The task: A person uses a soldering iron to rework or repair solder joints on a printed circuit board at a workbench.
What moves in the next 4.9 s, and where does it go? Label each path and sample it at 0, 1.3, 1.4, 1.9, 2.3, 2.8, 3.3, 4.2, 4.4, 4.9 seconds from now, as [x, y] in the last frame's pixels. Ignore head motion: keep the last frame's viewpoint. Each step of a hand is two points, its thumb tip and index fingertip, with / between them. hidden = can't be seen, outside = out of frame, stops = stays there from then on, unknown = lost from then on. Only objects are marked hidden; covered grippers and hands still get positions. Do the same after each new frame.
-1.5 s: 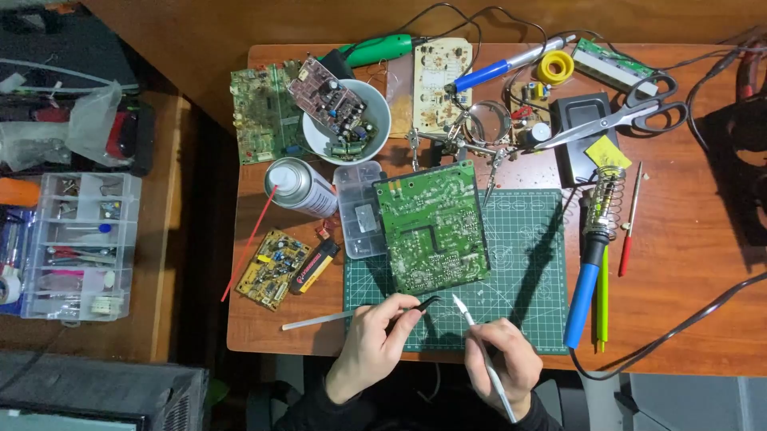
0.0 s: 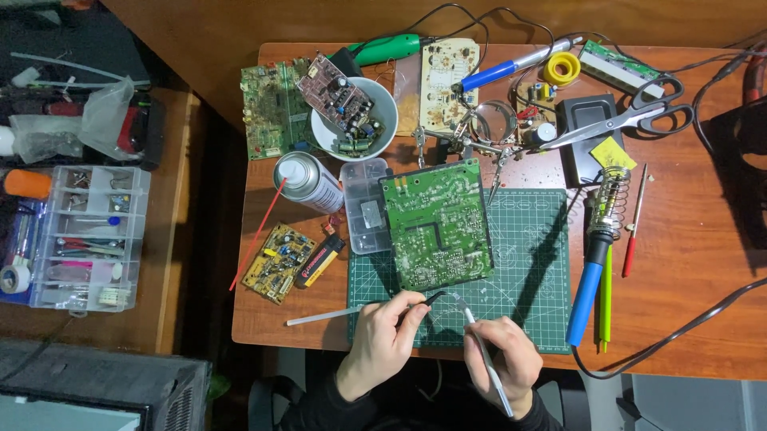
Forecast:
silver craft knife: [485, 357] [483, 349] [487, 353] [525, 316] [545, 281] stops
black tweezers: [424, 303] [423, 304] [419, 302] [420, 301] [419, 300] [418, 302] [400, 308] [381, 284] [390, 300] [410, 324]
soldering iron with blue handle and black collar: [596, 256] [596, 256] [596, 256] [596, 256] [596, 256] [597, 257] [610, 295] [522, 332] [528, 333] [532, 354]
left hand: [424, 307]/[426, 307] [423, 308]/[423, 306] [417, 307]/[419, 303] [417, 309]/[419, 302] [417, 308]/[418, 302] [415, 313]/[419, 305] [390, 317]/[398, 307] [380, 287]/[382, 279] [395, 310]/[393, 299] [410, 325]/[400, 329]
right hand: [466, 333]/[472, 328] [468, 333]/[470, 329] [475, 336]/[476, 333] [518, 324]/[526, 301] [523, 306]/[558, 271] [573, 275]/[611, 234] [599, 302]/[594, 295] [526, 336]/[523, 312] [538, 348]/[531, 320] [549, 373]/[516, 333]

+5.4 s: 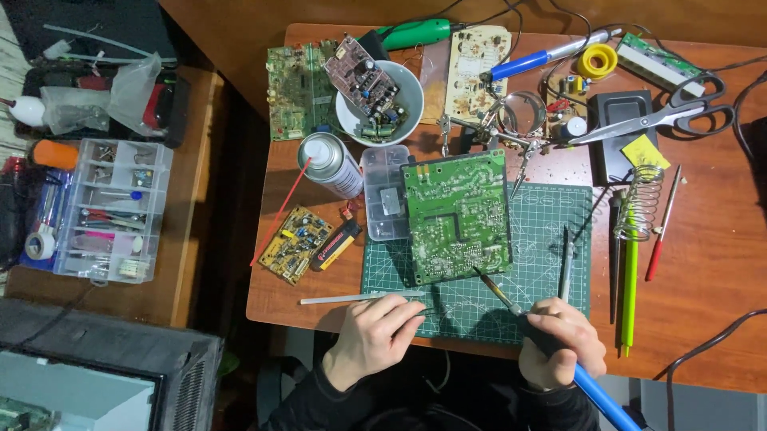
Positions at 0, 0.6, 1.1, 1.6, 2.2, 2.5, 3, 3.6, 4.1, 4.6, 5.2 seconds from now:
black tweezers: [422, 312] [421, 310] [401, 308] [380, 307] [396, 277] [394, 274] [396, 277] stops
soldering iron with blue handle and black collar: [548, 345] [554, 335] [540, 332] [535, 334] [512, 329] [519, 323] [510, 323] [509, 329] [511, 329] [507, 328] [504, 328]
left hand: [421, 314]/[420, 310] [423, 315]/[421, 307] [429, 317]/[426, 311] [387, 300]/[382, 307] [432, 287]/[403, 271] [428, 284]/[400, 284] [430, 285]/[391, 288] [429, 283]/[405, 281] stops
right hand: [567, 350]/[536, 320] [589, 344]/[534, 305] [519, 308]/[529, 301] [515, 332]/[520, 311] [492, 312]/[507, 316] [495, 315]/[517, 305] [489, 309]/[504, 305] [489, 319]/[504, 320] [489, 316]/[502, 319] [485, 316]/[501, 319] [480, 317]/[496, 318]

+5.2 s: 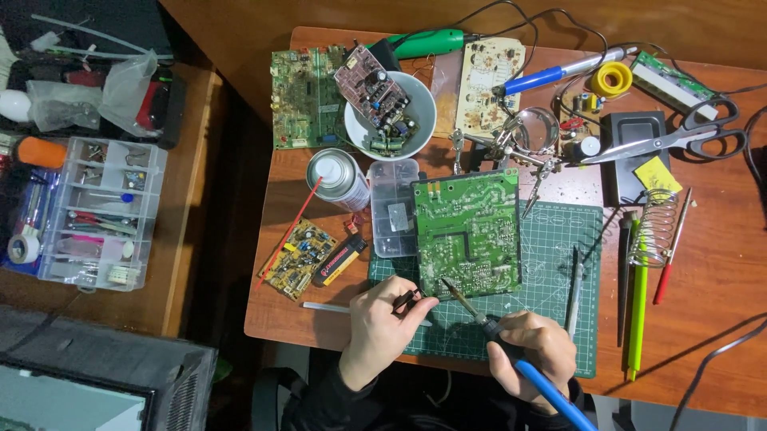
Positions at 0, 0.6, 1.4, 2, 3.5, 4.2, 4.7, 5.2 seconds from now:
black tweezers: [404, 299] [405, 301] [407, 302] [408, 302] [363, 338] [389, 317] [394, 315] [396, 315]
soldering iron with blue handle and black collar: [514, 354] [512, 357] [515, 357] [525, 361] stops
translucent glue stick: [345, 309] [345, 309] [345, 309] [345, 309] [363, 293] stops
left hand: [435, 300]/[411, 299] [437, 300]/[410, 303] [437, 301]/[411, 305] [438, 300]/[410, 307] [389, 322]/[354, 342] [387, 325]/[385, 318] [400, 318]/[397, 313] [403, 318]/[398, 312]

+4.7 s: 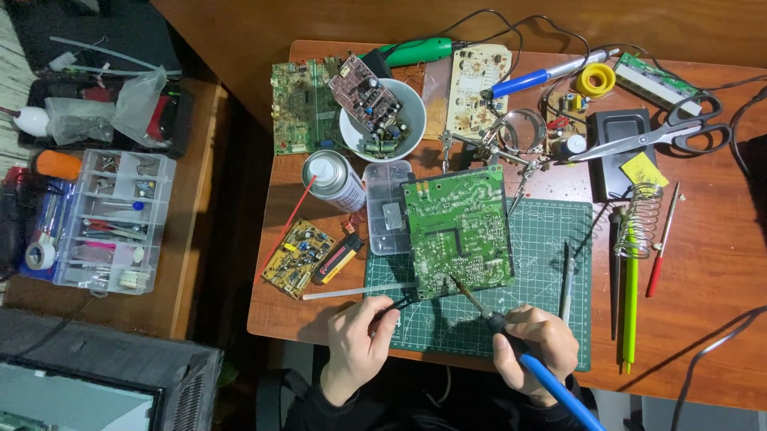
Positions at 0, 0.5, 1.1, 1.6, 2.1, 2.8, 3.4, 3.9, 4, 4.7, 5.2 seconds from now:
black tweezers: [389, 309] [392, 310] [390, 303] [391, 302] [390, 302] [394, 340] [425, 332] [425, 334] [425, 335] [409, 307] [405, 305]
soldering iron with blue handle and black collar: [520, 350] [518, 348] [523, 355] [518, 352] [516, 361] [534, 363] [528, 364] stops
left hand: [395, 312]/[392, 307] [398, 312]/[394, 307] [391, 311]/[389, 300] [390, 310]/[388, 299] [390, 309]/[388, 297] [412, 338]/[405, 332] [423, 335]/[419, 328] [420, 337]/[413, 340] [420, 337]/[412, 338] [410, 308]/[405, 306] [405, 307]/[402, 306]
right hand: [495, 333]/[510, 337] [495, 335]/[509, 340] [499, 338]/[511, 343] [493, 337]/[508, 341] [491, 346]/[503, 351] [518, 351]/[531, 346] [506, 346]/[516, 342] [506, 346]/[515, 345] [506, 346]/[514, 343] [502, 348]/[510, 348] [509, 348]/[513, 352]

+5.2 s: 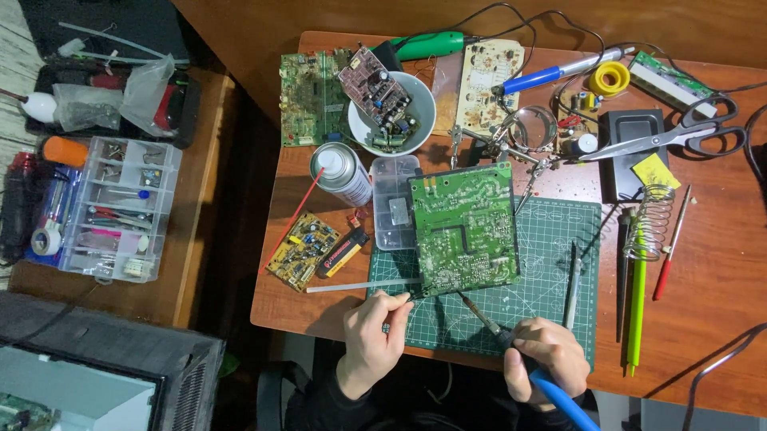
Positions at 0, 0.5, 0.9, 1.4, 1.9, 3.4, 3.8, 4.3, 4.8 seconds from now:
black tweezers: [409, 300] [409, 298] [412, 299] [409, 298] [409, 300] [413, 303] [403, 295] [409, 280] [393, 282]
soldering iron with blue handle and black collar: [529, 364] [528, 358] [529, 361] [532, 363] [532, 364] [532, 365] [533, 365] [548, 341] [546, 336]
left hand: [409, 303]/[406, 302] [409, 299]/[405, 297] [412, 298]/[407, 299] [408, 301]/[403, 299] [409, 299]/[405, 300] [411, 305]/[407, 299] [404, 301]/[401, 295] [405, 291]/[404, 279] [398, 287]/[395, 280]
right hand: [513, 347]/[516, 351] [514, 344]/[518, 342] [516, 343]/[516, 344] [521, 343]/[519, 347] [520, 345]/[519, 348] [522, 344]/[521, 348] [523, 344]/[523, 346] [544, 325]/[548, 319] [535, 320]/[539, 314]

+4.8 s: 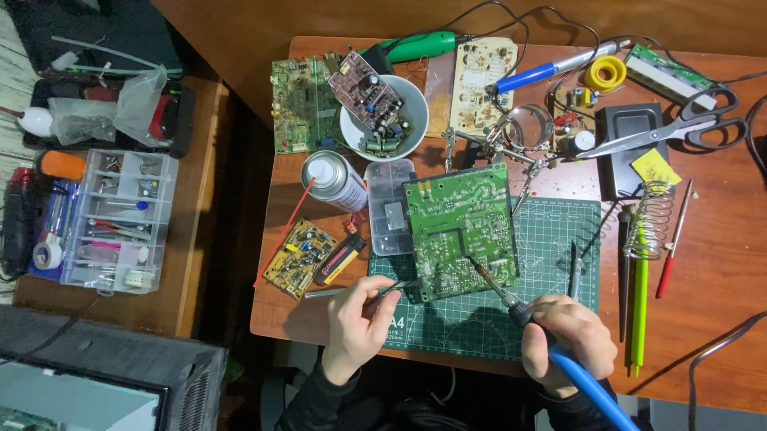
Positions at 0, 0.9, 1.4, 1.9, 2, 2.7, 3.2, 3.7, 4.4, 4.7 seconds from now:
black tweezers: [391, 289] [404, 292] [402, 291] [407, 289] [407, 289] [409, 287] [416, 288] [417, 294] [415, 290] [415, 288]
soldering iron with blue handle and black collar: [546, 341] [540, 344] [533, 348] [518, 355] [518, 354] [521, 354] stops
left hand: [396, 294]/[393, 287] [403, 293]/[397, 291] [398, 294]/[393, 293] [404, 291]/[398, 288] [403, 292]/[398, 289] [406, 291]/[400, 289] [410, 296]/[402, 294] [415, 302]/[409, 300] [412, 299]/[403, 295] [410, 297]/[402, 295]
right hand: [534, 325]/[539, 318] [521, 327]/[524, 324] [515, 328]/[519, 326] [498, 334]/[504, 336] [499, 332]/[503, 335] [504, 331]/[509, 337] [502, 329]/[505, 333] [504, 330]/[508, 337] [499, 329]/[506, 336] [503, 325]/[505, 330]

